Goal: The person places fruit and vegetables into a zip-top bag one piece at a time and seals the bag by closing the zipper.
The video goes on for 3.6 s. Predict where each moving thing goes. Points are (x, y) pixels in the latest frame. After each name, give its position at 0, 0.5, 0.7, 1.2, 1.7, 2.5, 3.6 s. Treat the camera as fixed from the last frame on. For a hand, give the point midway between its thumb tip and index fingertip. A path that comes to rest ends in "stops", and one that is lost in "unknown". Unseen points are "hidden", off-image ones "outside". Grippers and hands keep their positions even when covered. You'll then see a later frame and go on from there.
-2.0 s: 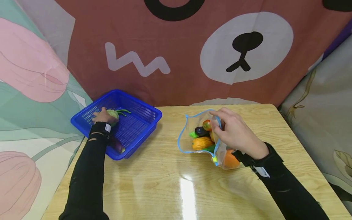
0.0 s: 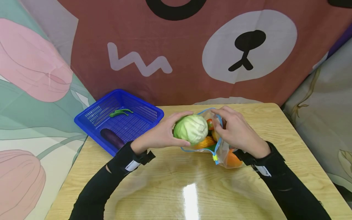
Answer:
green cabbage: (191, 130) (205, 136) (209, 137) (215, 136) (224, 142) (227, 146) (222, 146)
left hand: (193, 128) (209, 136) (214, 135) (222, 136) (226, 132) (222, 136) (166, 100)

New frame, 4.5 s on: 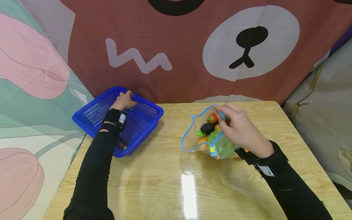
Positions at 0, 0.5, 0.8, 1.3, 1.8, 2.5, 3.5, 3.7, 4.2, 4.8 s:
bunch of thin green peppers: hidden hidden (128, 108) (129, 108) (126, 113) (123, 119) (132, 101) (137, 101) (151, 108) (178, 124)
left hand: (136, 100) (129, 106) (126, 108) (127, 109) unknown

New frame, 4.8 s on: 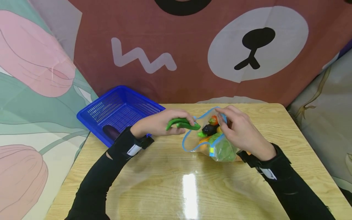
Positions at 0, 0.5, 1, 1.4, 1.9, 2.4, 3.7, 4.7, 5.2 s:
bunch of thin green peppers: (183, 124) (208, 132) (215, 134) stops
left hand: (192, 130) (213, 133) (219, 129) (218, 129) (207, 127) (154, 108) unknown

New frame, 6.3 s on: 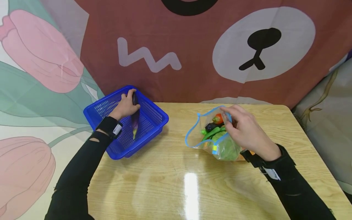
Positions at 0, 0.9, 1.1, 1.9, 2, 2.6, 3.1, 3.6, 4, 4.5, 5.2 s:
clear zip-top bag with blue zipper: (217, 136) (219, 136) (219, 136) (219, 136) (219, 136) (221, 136) (221, 136) (221, 136) (221, 137) (222, 135) (218, 122)
green cabbage: (227, 147) (227, 147) (227, 147) (227, 147) (227, 147) (227, 147) (227, 147) (227, 147) (227, 147) (226, 148) (220, 130)
long purple eggplant: (135, 115) (153, 95) (163, 99) (196, 115) (200, 117) (216, 125) (219, 124) (219, 124) (219, 124) (217, 123) (219, 108)
left hand: (138, 97) (148, 83) (156, 87) (192, 112) (197, 115) (212, 130) (213, 133) (213, 136) (218, 143) (219, 144) (214, 123)
right hand: (224, 114) (227, 114) (227, 114) (227, 114) (226, 114) (227, 114) (226, 114) (225, 114) (221, 114) (213, 115) (219, 127)

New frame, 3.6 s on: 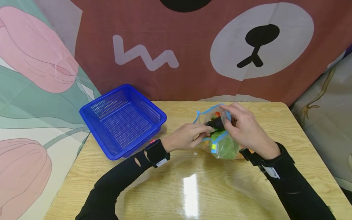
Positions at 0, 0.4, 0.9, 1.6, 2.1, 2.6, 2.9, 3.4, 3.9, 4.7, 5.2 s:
clear zip-top bag with blue zipper: (219, 135) (220, 136) (220, 134) (216, 121) (216, 125) (214, 126) (213, 124) (217, 125) (224, 126) (225, 122) (226, 124)
green cabbage: (225, 145) (225, 145) (225, 147) (219, 129) (221, 133) (219, 135) (218, 132) (222, 129) (232, 123) (231, 119) (234, 121)
long purple eggplant: (218, 123) (218, 123) (215, 122) (217, 107) (211, 109) (210, 111) (210, 110) (211, 108) (210, 107) (207, 108) (209, 112)
left hand: (211, 135) (217, 142) (217, 144) (212, 122) (221, 122) (220, 124) (216, 123) (206, 117) (200, 111) (195, 104) (184, 104)
right hand: (224, 113) (219, 112) (211, 114) (217, 127) (222, 122) (220, 123) (224, 123) (234, 119) (253, 109) (270, 100) (281, 95)

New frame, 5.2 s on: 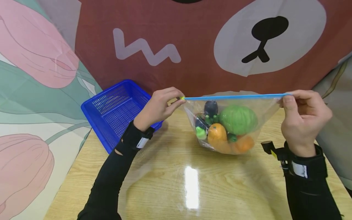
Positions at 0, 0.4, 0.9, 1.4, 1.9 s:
clear zip-top bag with blue zipper: (229, 122) (230, 122) (245, 124) (216, 130) (209, 140)
green cabbage: (238, 119) (241, 119) (259, 122) (217, 143) (197, 153)
long purple eggplant: (211, 109) (215, 108) (233, 108) (222, 119) (215, 128)
left hand: (185, 101) (182, 98) (198, 91) (196, 102) (182, 109)
right hand: (289, 93) (293, 91) (308, 90) (223, 138) (189, 161)

